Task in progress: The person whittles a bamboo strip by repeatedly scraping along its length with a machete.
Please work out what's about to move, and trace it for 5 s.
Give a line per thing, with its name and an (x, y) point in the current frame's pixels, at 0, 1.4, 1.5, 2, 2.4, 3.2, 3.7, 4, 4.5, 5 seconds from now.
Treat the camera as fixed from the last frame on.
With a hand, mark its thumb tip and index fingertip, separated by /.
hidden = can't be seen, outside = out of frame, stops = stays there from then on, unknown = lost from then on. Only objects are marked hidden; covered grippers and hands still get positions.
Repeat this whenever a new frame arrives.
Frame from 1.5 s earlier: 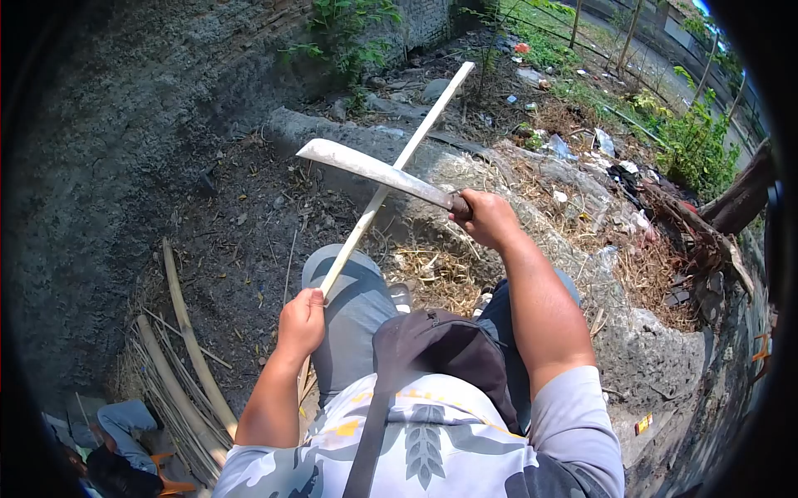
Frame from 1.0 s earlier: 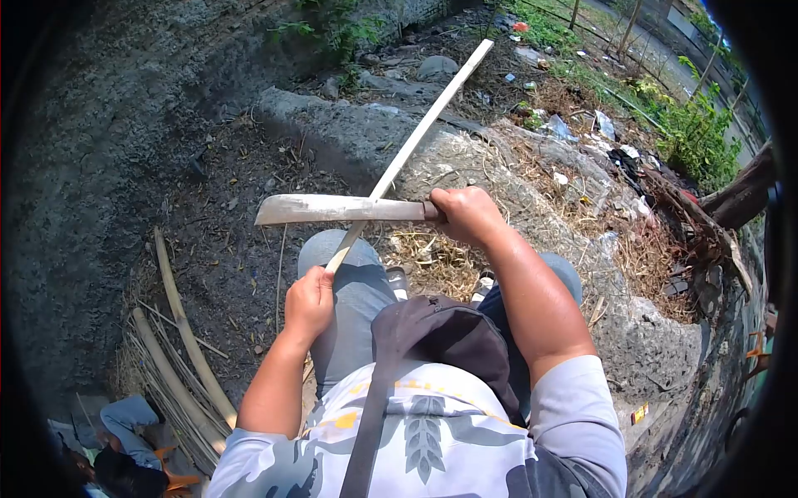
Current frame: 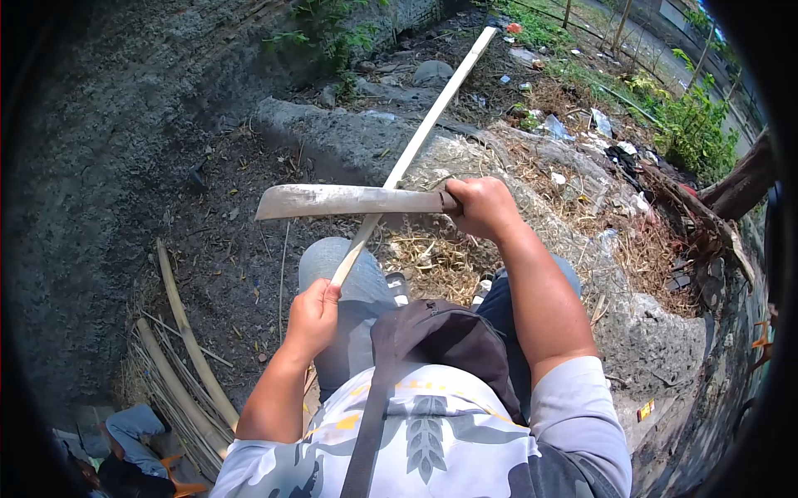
machete with brown handle: (357, 199) (356, 221) (348, 245) (346, 222) (386, 141) (346, 216) (348, 213) (381, 157) (395, 147) (364, 224)
pale bamboo strip: (395, 176) (385, 208) (388, 209) (377, 201) (357, 200) (374, 201) (382, 205) (381, 211) stops
left hand: (336, 284)/(335, 296) (328, 319)/(331, 330) (329, 317)/(332, 328) (311, 323)/(313, 333) (285, 323)/(288, 336) (309, 321)/(310, 329) (313, 325)/(314, 335) (312, 330)/(312, 344) (304, 334)/(305, 350) (300, 333)/(299, 349)
right hand: (455, 208)/(457, 198) (446, 226)/(445, 218) (438, 231)/(435, 224) (439, 222)/(440, 216) (467, 191)/(468, 185) (444, 225)/(441, 213) (446, 223)/(444, 213) (467, 198)/(466, 191) (475, 199)/(475, 193) (462, 227)/(453, 218)

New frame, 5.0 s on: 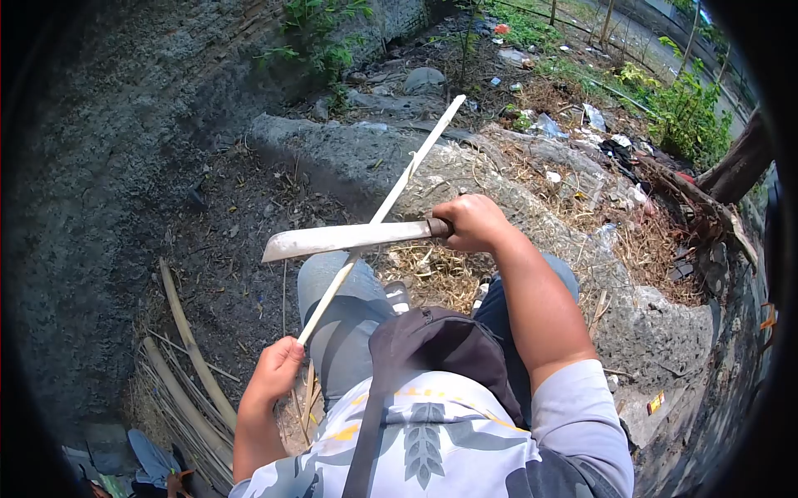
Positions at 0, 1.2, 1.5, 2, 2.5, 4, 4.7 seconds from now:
machete with brown handle: (357, 235) (377, 189) (518, 110) (405, 99) (406, 106) (389, 118) (368, 181)
pale bamboo strip: (373, 224) (375, 236) (351, 215) (370, 217) (384, 266) (378, 267) (350, 230)
left hand: (300, 345)/(301, 360) (299, 351)/(298, 368) (279, 365)/(279, 380) (294, 356)/(289, 368) (307, 363)/(298, 368) (325, 351)/(308, 356) (295, 335)/(299, 351)
right hand: (454, 232)/(445, 224) (463, 211)/(460, 200) (502, 172)/(506, 174) (451, 185)/(465, 180) (455, 179)/(464, 155) (442, 192)/(453, 178) (441, 215)/(451, 204)

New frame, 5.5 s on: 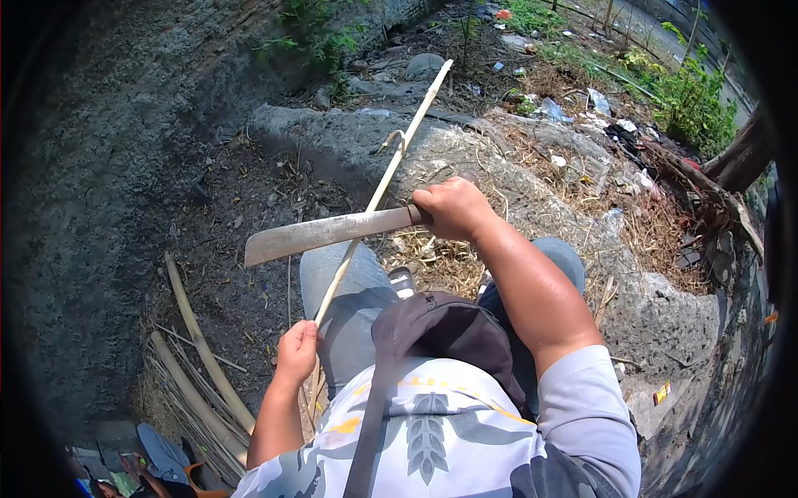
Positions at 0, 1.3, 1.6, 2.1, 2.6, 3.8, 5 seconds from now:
machete with brown handle: (337, 229) (385, 138) (370, 158) (390, 131) (378, 156) (348, 224) (518, 100)
pale bamboo strip: (369, 212) (359, 222) (365, 219) (358, 221) (342, 256) (330, 235) (296, 191)
left hand: (312, 322)/(317, 340) (289, 334)/(291, 349) (304, 332)/(308, 344) (287, 335)/(290, 349) (279, 332)/(277, 349) (282, 322)/(273, 335) (257, 337)/(260, 352)
right hand: (427, 217)/(427, 207) (466, 178)/(466, 172) (442, 214)/(443, 200) (463, 177)/(467, 167) (463, 188)/(461, 180) (434, 213)/(436, 203) (490, 149)/(495, 155)

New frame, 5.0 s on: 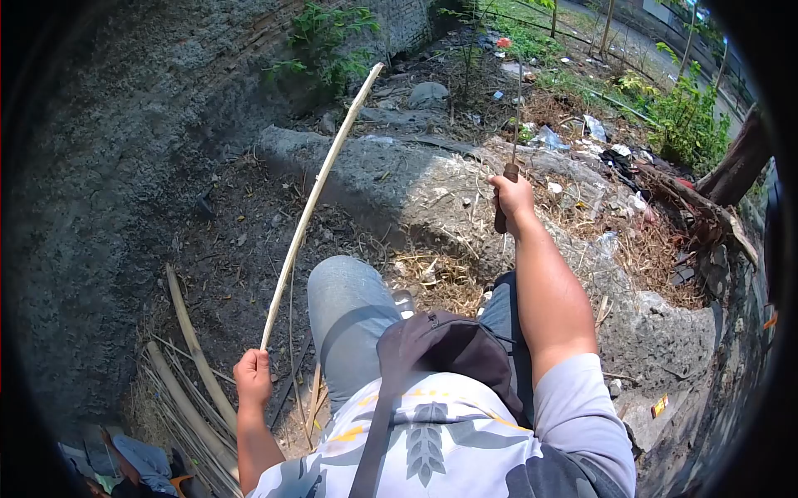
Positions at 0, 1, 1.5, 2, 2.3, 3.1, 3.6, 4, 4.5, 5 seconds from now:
machete with brown handle: (516, 131) (363, 209) (345, 234) (353, 212) (363, 205) (461, 119) (364, 201) (352, 246) (347, 221) (379, 191)
pale bamboo strip: (308, 212) (378, 211) (371, 213) (371, 204) (377, 210) (380, 235) (370, 212) (381, 223) (388, 216) (381, 237)
left hand: (265, 349)/(266, 364) (335, 301)/(330, 314) (337, 305)/(333, 318) (337, 302)/(336, 315) (339, 306)/(336, 318) (333, 333)/(333, 345) (333, 318)/(333, 332) (342, 320)/(341, 332) (355, 317)/(351, 331) (337, 335)/(334, 350)
right hand: (490, 177)/(495, 183) (449, 224)/(451, 213) (434, 242)/(432, 232) (445, 235)/(440, 224) (451, 225)/(448, 215) (480, 191)/(484, 186) (455, 221)/(455, 211) (439, 240)/(436, 232) (436, 234)/(433, 224) (459, 221)/(454, 214)

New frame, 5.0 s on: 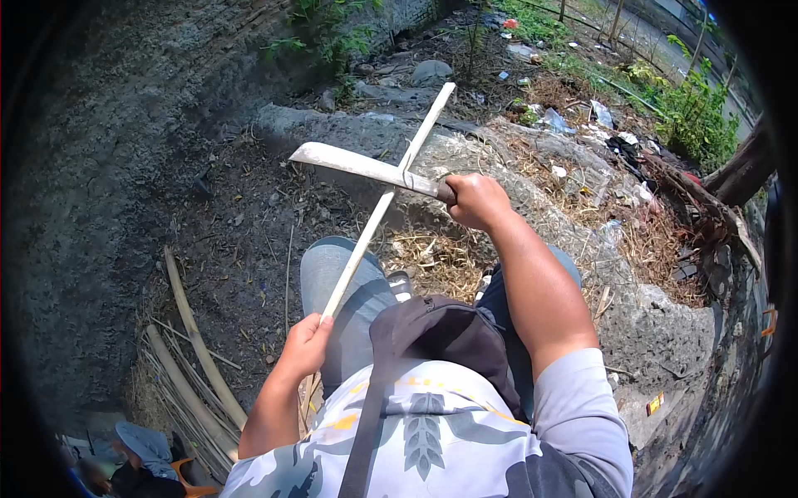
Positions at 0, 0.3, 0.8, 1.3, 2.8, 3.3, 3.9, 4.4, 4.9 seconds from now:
machete with brown handle: (374, 169) (349, 223) (358, 193) (381, 155) (363, 205) (516, 114) (421, 89) (357, 187) (333, 239)
pale bamboo strip: (375, 218) (374, 210) (367, 212) (365, 221) (354, 227) (327, 202) (349, 210) (345, 201) (377, 207)
left hand: (329, 319)/(326, 334) (327, 313)/(319, 329) (318, 318)/(313, 333) (304, 331)/(302, 338) (294, 335)/(295, 349) (272, 343)/(274, 358) (309, 323)/(308, 322) (307, 302)/(312, 315) (326, 306)/(324, 313)
right hand: (457, 203)/(452, 195) (436, 217)/(437, 209) (449, 211)/(446, 203) (463, 199)/(458, 190) (454, 220)/(447, 212) (496, 166)/(501, 169) (466, 171)/(478, 169) (440, 211)/(446, 201) (427, 244)/(426, 233)

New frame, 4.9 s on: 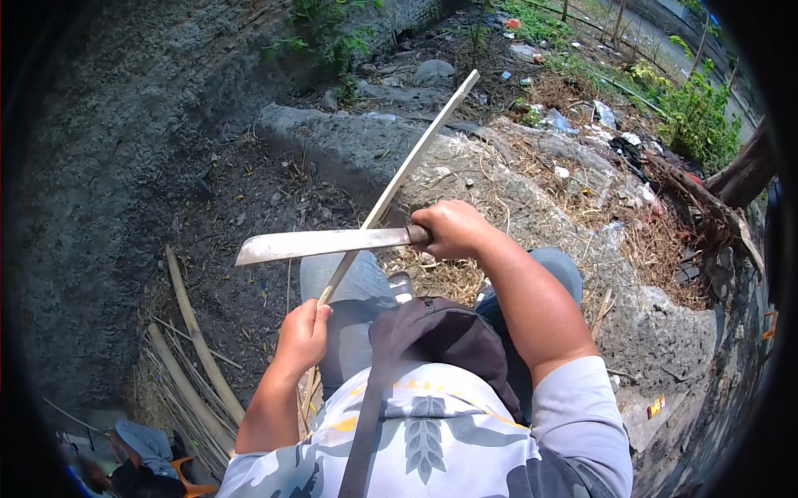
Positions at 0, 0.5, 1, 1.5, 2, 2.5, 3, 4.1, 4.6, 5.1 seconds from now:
machete with brown handle: (333, 240) (352, 218) (377, 143) (365, 193) (369, 186) (346, 235) (473, 90) (350, 218) (359, 226) (323, 209)
pale bamboo strip: (378, 208) (375, 202) (357, 207) (378, 214) (387, 224) (383, 208) (329, 199) (350, 214) (324, 251) (303, 225)
left hand: (326, 307)/(324, 315) (327, 304)/(332, 315) (313, 322)/(318, 330) (329, 313)/(332, 318) (328, 318)/(329, 325) (323, 301)/(325, 308) (285, 309)/(290, 317) (300, 303)/(305, 309) (292, 310)/(299, 312) (281, 304)/(288, 311)
right hand: (428, 246)/(426, 234) (446, 219)/(445, 209) (456, 202)/(453, 189) (457, 215)/(453, 207) (439, 225)/(445, 216) (438, 225)/(436, 217) (474, 167)/(486, 170) (434, 224)/(435, 208) (449, 254)/(457, 235) (424, 213)/(430, 193)

